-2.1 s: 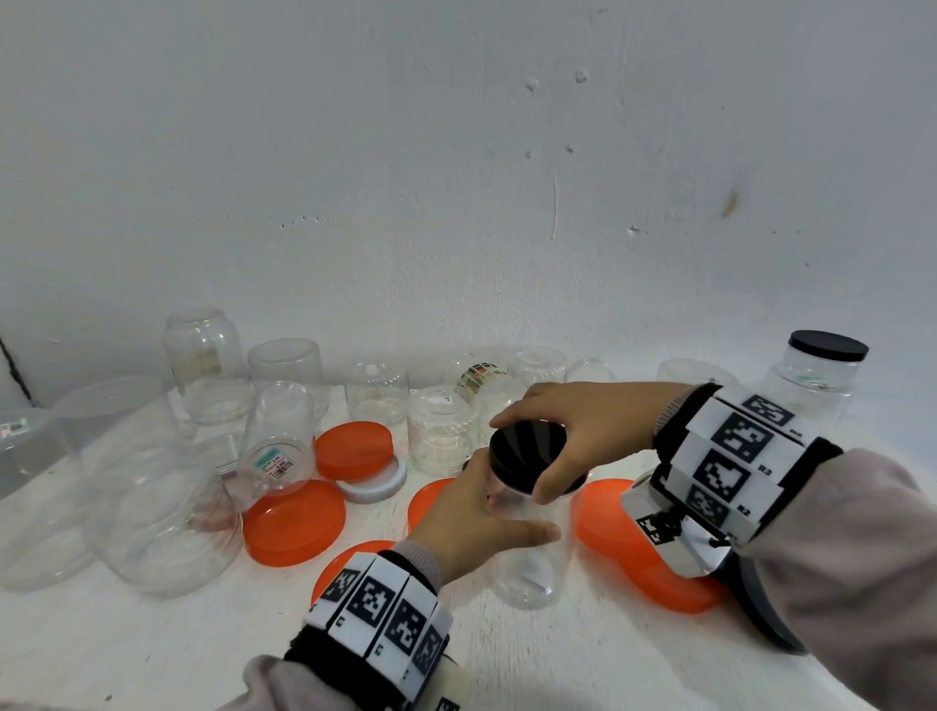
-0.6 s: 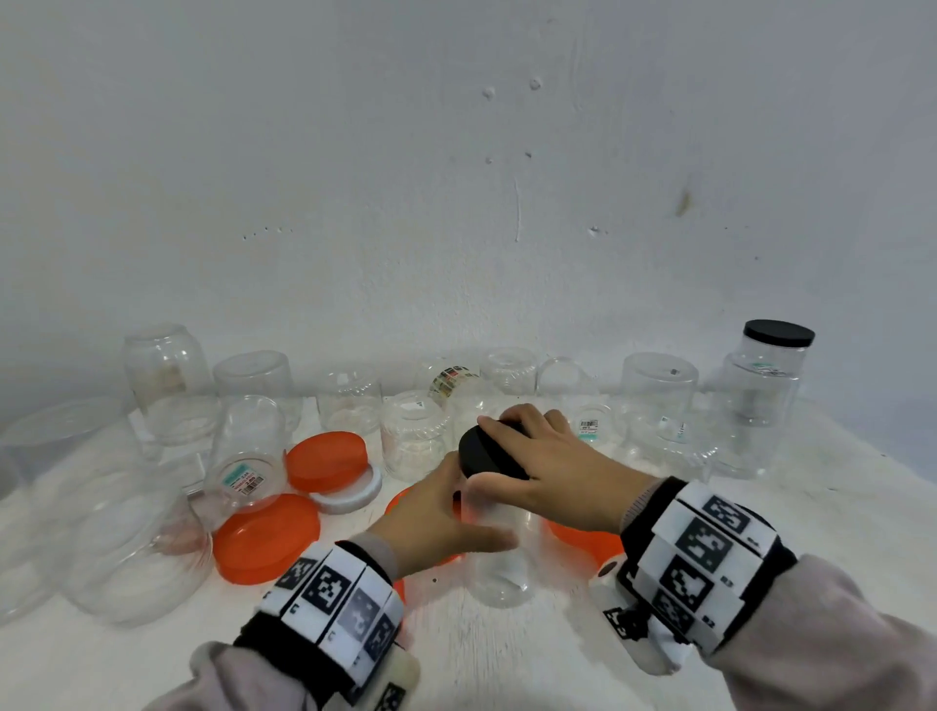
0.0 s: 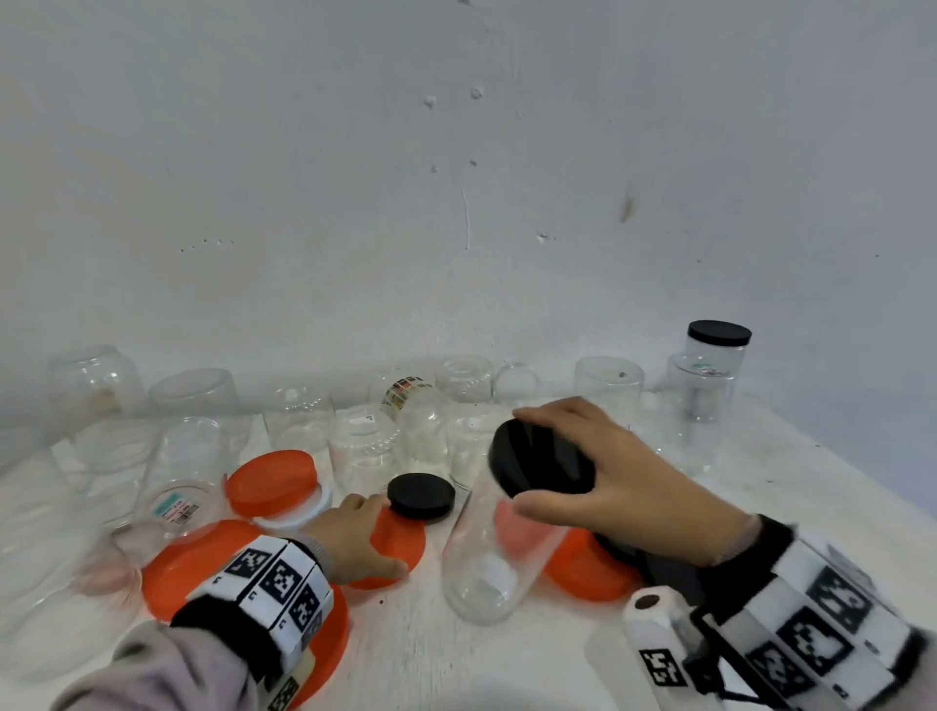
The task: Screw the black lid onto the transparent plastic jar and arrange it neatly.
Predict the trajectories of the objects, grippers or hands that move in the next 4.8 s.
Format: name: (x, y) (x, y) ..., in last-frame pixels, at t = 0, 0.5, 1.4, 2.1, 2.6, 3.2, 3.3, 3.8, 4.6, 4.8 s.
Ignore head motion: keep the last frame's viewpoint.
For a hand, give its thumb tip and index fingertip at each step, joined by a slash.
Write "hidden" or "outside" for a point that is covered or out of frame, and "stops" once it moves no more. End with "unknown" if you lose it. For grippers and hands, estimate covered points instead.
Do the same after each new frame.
wide clear plastic jar: (502, 542) (810, 432) (795, 410) (789, 405) stops
wide black lid: (542, 459) (840, 383) (786, 359) stops
tall clear plastic jar: (688, 416) (688, 416) (688, 416) (688, 416) (660, 338) (502, 436) (489, 452) (450, 524) (448, 545) (449, 543)
black lid: (675, 581) (675, 581) (675, 581) (685, 585) (581, 455) (397, 400) (387, 401) (383, 408) (424, 433) (441, 445)
left hand: (415, 564)/(391, 491) (410, 565)/(386, 499) (651, 531)/(647, 489) (699, 618)/(709, 533) (634, 464)/(597, 432) (411, 386)/(413, 398) (399, 387)/(400, 399) (400, 398)/(384, 389) (460, 437)/(429, 400) (480, 460)/(442, 406)
right hand: (509, 502)/(504, 409) (800, 406)/(830, 369) (772, 368)/(794, 363) (686, 387)/(703, 338) (687, 346)/(714, 282) (560, 425)/(569, 437) (543, 455)/(550, 458) (474, 583)/(473, 512) (454, 577)/(442, 480) (452, 575)/(444, 470)

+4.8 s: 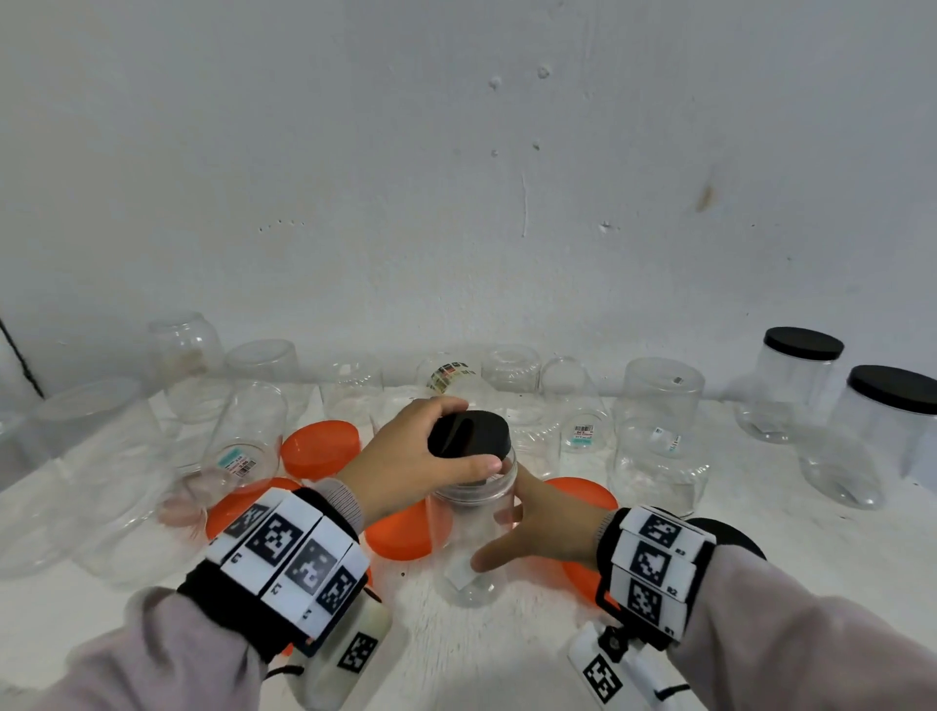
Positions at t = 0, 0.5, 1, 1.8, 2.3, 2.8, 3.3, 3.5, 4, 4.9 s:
black lid: (468, 435) (477, 449) stops
left hand: (500, 456)/(472, 397) (509, 486)/(479, 397) (493, 534)/(462, 441) (495, 529)/(462, 439) (496, 528)/(461, 437) (495, 531)/(463, 438) (497, 526)/(462, 437) (494, 527)/(464, 439) stops
right hand: (467, 563)/(472, 460) (471, 566)/(475, 464) (471, 502)/(445, 403) (442, 497)/(434, 432) (466, 499)/(420, 432) (447, 495)/(438, 427) (453, 502)/(433, 434) (443, 498)/(439, 430) (451, 502)/(427, 433) (450, 504)/(445, 440)

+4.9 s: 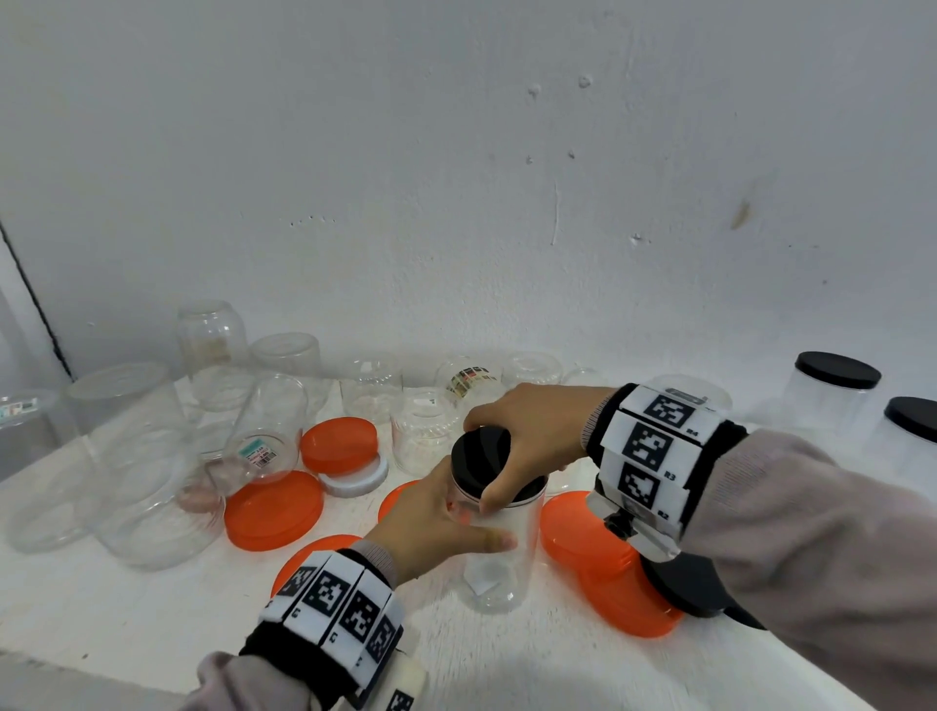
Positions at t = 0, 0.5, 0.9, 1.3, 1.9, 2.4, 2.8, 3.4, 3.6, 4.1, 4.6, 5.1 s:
right hand: (473, 511)/(468, 445) (518, 506)/(444, 443) (485, 514)/(449, 443) (456, 500)/(486, 435) (471, 505)/(458, 429) (467, 502)/(450, 439) (463, 503)/(457, 444) (460, 499)/(462, 439) (492, 510)/(445, 444) (490, 510)/(452, 439) (469, 506)/(464, 443) (474, 506)/(458, 444)

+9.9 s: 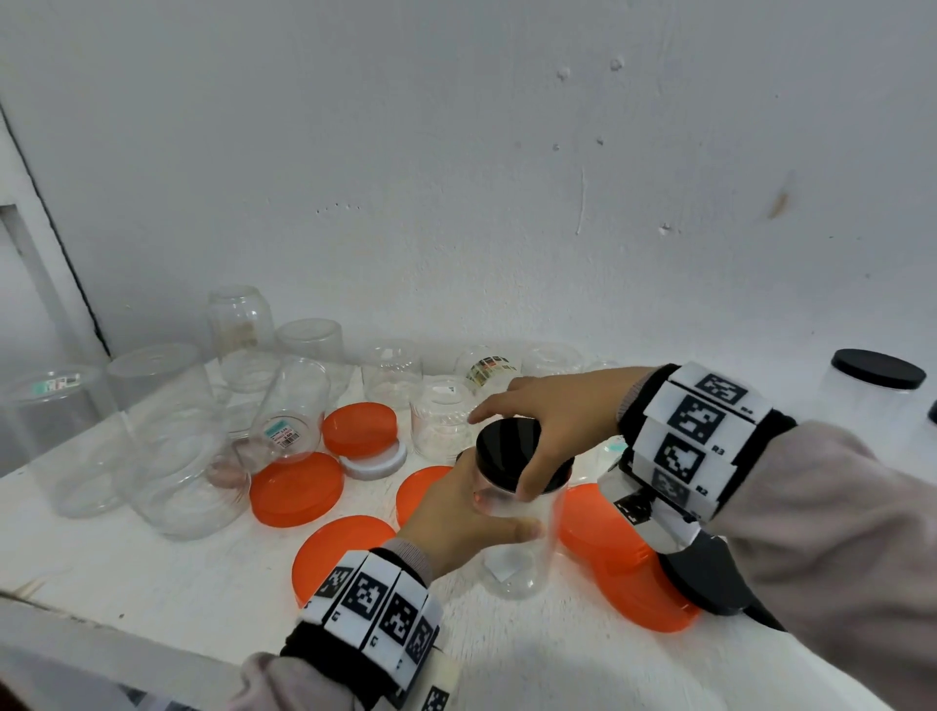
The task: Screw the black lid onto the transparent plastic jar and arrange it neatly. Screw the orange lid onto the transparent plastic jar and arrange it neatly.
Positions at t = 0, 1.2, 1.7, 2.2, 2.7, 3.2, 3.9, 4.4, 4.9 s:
tall clear plastic jar: (518, 529) (518, 529) (518, 530) (519, 530) (518, 530) (548, 490) (835, 446) (819, 444) (820, 444)
black lid: (524, 454) (524, 454) (523, 456) (524, 456) (523, 458) (589, 409) (858, 382) (842, 383) (852, 389)
orange lid: (420, 490) (420, 490) (420, 490) (420, 490) (420, 490) (420, 490) (420, 490) (463, 494) (466, 492)
left hand: (544, 528)/(513, 444) (543, 527)/(513, 441) (543, 527)/(515, 445) (544, 530)/(514, 448) (544, 528)/(516, 449) (505, 538)/(493, 461) (473, 539)/(455, 463) (472, 531)/(448, 450) (475, 516)/(440, 443)
right hand: (504, 496)/(467, 424) (482, 487)/(488, 428) (479, 487)/(484, 429) (484, 488)/(488, 426) (488, 490)/(491, 434) (552, 428)/(556, 371) (819, 400)/(859, 366) (817, 400)/(841, 388) (661, 467)/(693, 423)

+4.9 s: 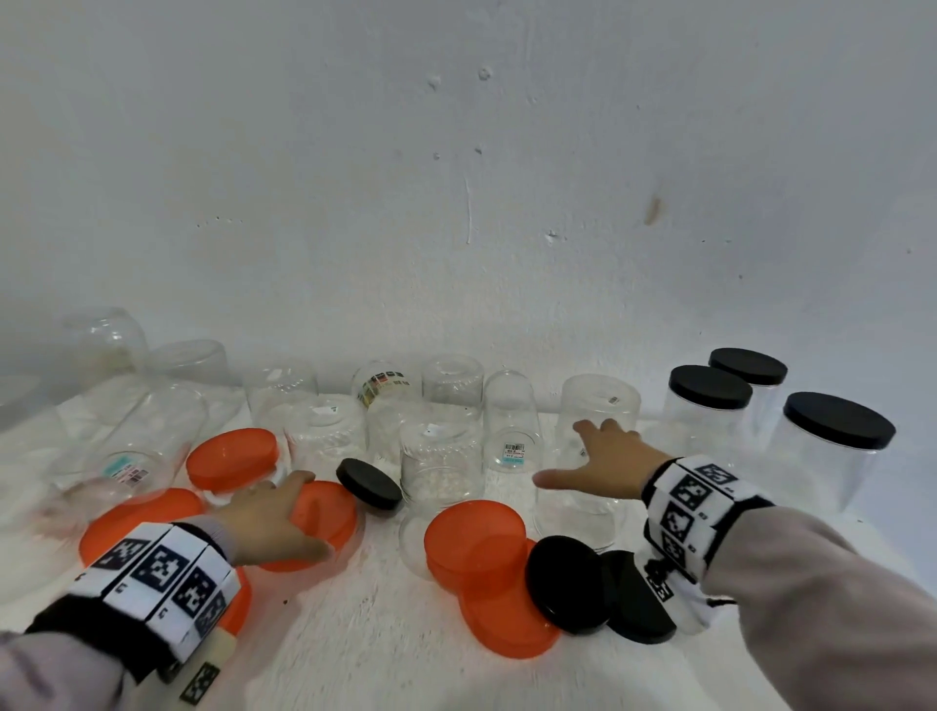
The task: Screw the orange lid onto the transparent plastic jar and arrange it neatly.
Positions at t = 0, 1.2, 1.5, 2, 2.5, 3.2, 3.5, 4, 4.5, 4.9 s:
orange lid: (307, 525) (287, 497) (272, 515) (294, 551) (308, 568) (295, 576) stops
short clear plastic jar: (581, 500) (365, 579) (349, 592) (349, 597) (346, 613) stops
left hand: (335, 548)/(310, 469) (319, 482)/(297, 439) (311, 496)/(295, 440) (349, 574)/(324, 464) (362, 620)/(317, 466) (336, 647)/(327, 526) (334, 649)/(326, 523) (329, 651)/(323, 520) (329, 651)/(330, 525) (333, 646)/(331, 524)
right hand: (533, 480)/(576, 431) (361, 599)/(396, 503) (334, 635)/(374, 519) (357, 640)/(378, 520) (364, 631)/(382, 510) (317, 614)/(292, 502) (338, 601)/(281, 516) (345, 606)/(272, 529) (292, 623)/(289, 509) (281, 612)/(306, 496)

